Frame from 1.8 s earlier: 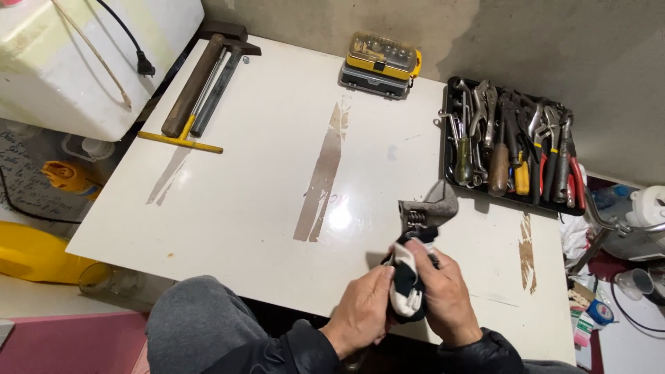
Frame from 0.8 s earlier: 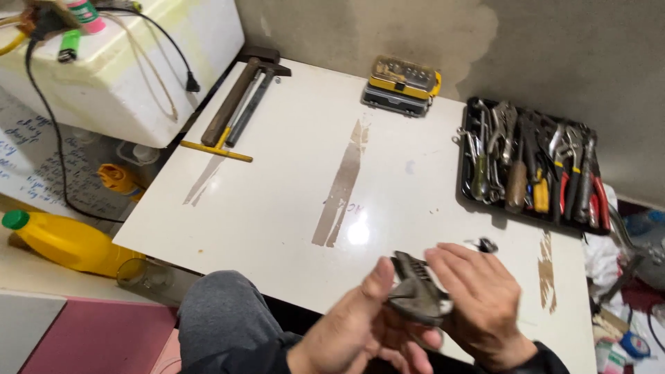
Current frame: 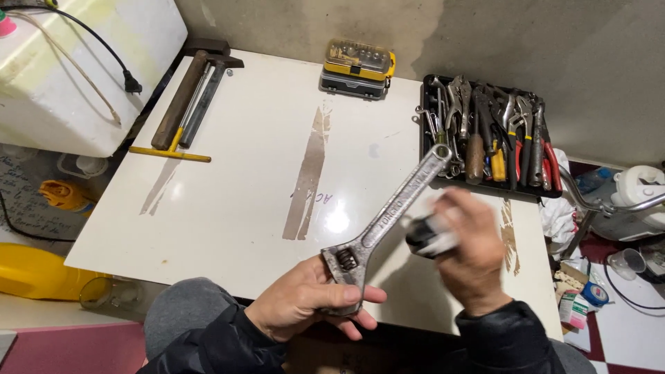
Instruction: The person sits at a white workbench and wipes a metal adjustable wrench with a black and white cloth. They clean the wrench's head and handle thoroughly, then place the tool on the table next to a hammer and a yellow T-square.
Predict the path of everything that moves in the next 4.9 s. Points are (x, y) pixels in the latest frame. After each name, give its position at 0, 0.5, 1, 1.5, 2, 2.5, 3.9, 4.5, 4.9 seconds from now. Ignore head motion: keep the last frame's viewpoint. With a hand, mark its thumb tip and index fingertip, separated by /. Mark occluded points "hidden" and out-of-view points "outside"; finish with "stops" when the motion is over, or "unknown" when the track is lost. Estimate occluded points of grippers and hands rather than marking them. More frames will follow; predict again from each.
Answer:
metal adjustable wrench: (382, 229) (404, 234) (408, 257) (392, 252) (400, 246) (396, 250) (381, 256) (385, 253) (377, 245)
black and white cloth: (430, 237) (395, 267) (466, 234) (418, 251) (396, 266) (440, 232) (433, 231) (416, 236) (407, 245)
left hand: (361, 296)/(377, 261) (376, 288)/(383, 279) (378, 296)/(383, 285) (357, 251)/(361, 282) (358, 254)/(370, 278) (365, 266)/(370, 288) (374, 284)/(365, 286) (369, 286)/(363, 289) (362, 277)/(356, 283)
right hand: (420, 227)/(442, 201) (383, 242)/(381, 241) (495, 189)/(469, 195) (429, 210)/(425, 207) (400, 228)/(404, 207) (477, 204)/(442, 192) (431, 224)/(451, 202) (412, 222)/(429, 205) (388, 276)/(394, 235)

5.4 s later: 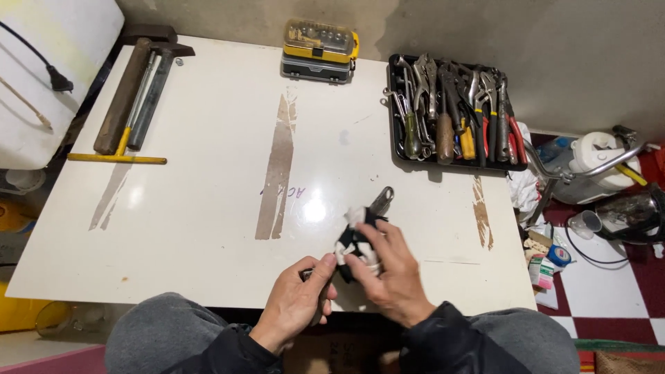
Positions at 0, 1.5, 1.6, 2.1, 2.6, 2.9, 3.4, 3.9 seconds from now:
black and white cloth: (356, 244) (368, 219) (354, 233) (375, 222) (342, 276) (381, 218) (358, 245) (347, 270)
left hand: (334, 254)/(336, 280) (317, 243)/(330, 272) (316, 244)/(326, 277) (317, 246)/(330, 273) (315, 248)/(327, 280) (319, 247)/(328, 273) (335, 282)/(315, 288) (334, 291)/(312, 288)
right hand: (350, 259)/(356, 225) (370, 208)/(369, 200) (344, 236)/(352, 216) (371, 227)/(372, 204) (341, 271)/(333, 264) (385, 211)/(382, 195) (364, 250)/(352, 232) (355, 275)/(334, 252)

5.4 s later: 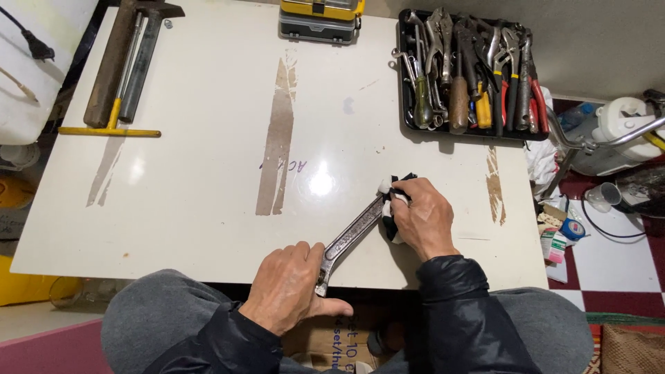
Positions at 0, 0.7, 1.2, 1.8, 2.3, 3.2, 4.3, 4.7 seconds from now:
black and white cloth: (395, 206) (397, 202) (393, 205) (381, 213) (339, 254) (392, 210) (420, 204) (475, 249)
left hand: (355, 315)/(311, 268) (341, 292)/(313, 263) (338, 292)/(313, 261) (339, 292)/(313, 258) (330, 285)/(316, 256) (340, 287)/(312, 266) (341, 285)/(327, 258) (304, 267)/(313, 239)
right hand: (398, 199)/(393, 186) (403, 193)/(398, 180) (400, 196)/(394, 185) (388, 206)/(380, 195) (347, 261)/(333, 246) (398, 200)/(392, 188) (407, 189)/(411, 170) (449, 240)/(431, 229)

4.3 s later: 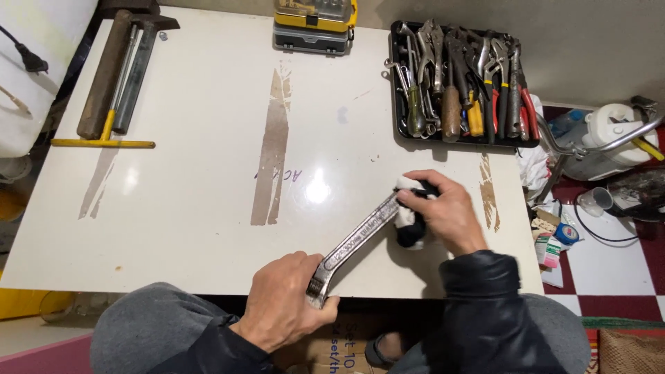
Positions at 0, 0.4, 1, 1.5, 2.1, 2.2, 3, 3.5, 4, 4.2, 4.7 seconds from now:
metal adjustable wrench: (350, 245) (349, 255) (357, 251) (316, 240) (301, 193) (293, 191) (332, 211) (356, 226) (330, 214) (326, 212) (328, 207)
black and white cloth: (412, 212) (468, 257) (457, 241) (417, 301) (383, 271) (392, 265) (384, 206) (417, 172) (379, 207) (390, 206) (366, 207)
left hand: (336, 295)/(321, 268) (297, 278)/(306, 249) (307, 285)/(314, 246) (237, 203)/(266, 190) (315, 191)/(323, 200) (311, 191)/(316, 197) (336, 218)/(341, 237) (355, 236)/(362, 255) (354, 230)/(345, 235) (352, 228)/(345, 234) (359, 226)/(351, 209)
right hand: (399, 197)/(403, 179) (441, 247)/(424, 237) (441, 211)/(429, 208) (391, 276)/(389, 281) (366, 278)/(353, 261) (378, 263)/(369, 240) (404, 206)/(393, 174) (423, 167)/(431, 149) (398, 200)/(403, 179) (427, 177)/(430, 163) (372, 221)/(369, 175)

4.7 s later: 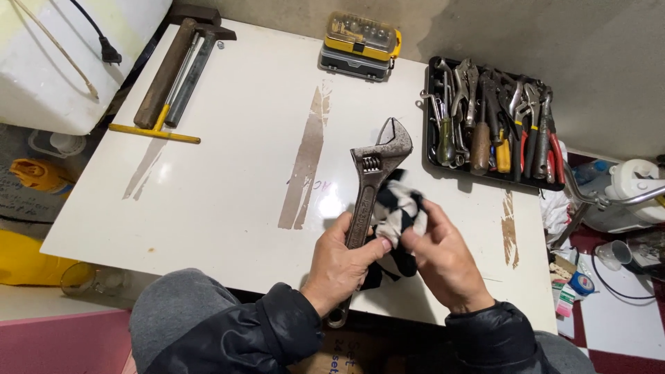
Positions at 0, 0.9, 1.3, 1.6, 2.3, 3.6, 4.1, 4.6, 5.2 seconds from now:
metal adjustable wrench: (362, 218) (362, 227) (379, 247) (384, 254) (388, 266) (394, 262) (393, 248) (391, 266) (383, 259)
black and white cloth: (397, 223) (421, 215) (427, 219) (445, 204) (439, 221) (422, 200) (470, 215) (441, 224) (444, 227)
left hand: (390, 240)/(382, 223) (372, 234)/(371, 250) (387, 256)/(380, 272) (390, 262)/(381, 281) (394, 275)/(385, 290) (394, 268)/(382, 295) (390, 263)/(393, 275) (401, 283)/(391, 277) (390, 275)/(375, 274)
right hand: (403, 237)/(401, 194) (439, 215)/(433, 200) (430, 208)/(446, 196) (453, 203)/(452, 176) (449, 212)/(458, 203) (411, 224)/(414, 214) (528, 191)/(522, 172) (476, 196)/(448, 185) (480, 197)/(453, 181)

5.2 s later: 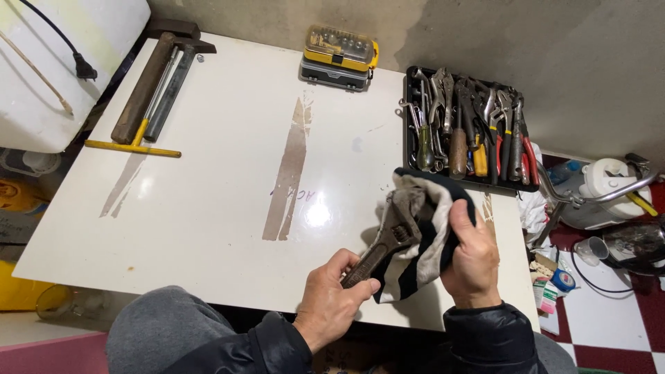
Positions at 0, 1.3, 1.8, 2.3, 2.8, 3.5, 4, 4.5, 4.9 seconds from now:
metal adjustable wrench: (369, 265) (383, 266) (389, 264) (373, 244) (286, 168) (199, 119) (199, 104) stops
black and white cloth: (426, 231) (422, 239) (429, 242) (422, 245) (389, 248) stops
left hand: (376, 281)/(361, 281) (384, 289)/(371, 279) (374, 296)/(367, 265) (369, 279)/(362, 263) (294, 177)/(294, 194) (210, 139)/(210, 139) (210, 121)/(201, 120) (204, 115)/(191, 117) (203, 111)/(190, 112)
right hand: (459, 200)/(433, 186) (444, 205)/(438, 202) (460, 198)/(432, 204) (454, 197)/(457, 190) (380, 248)/(386, 243) (375, 259)/(384, 238) stops

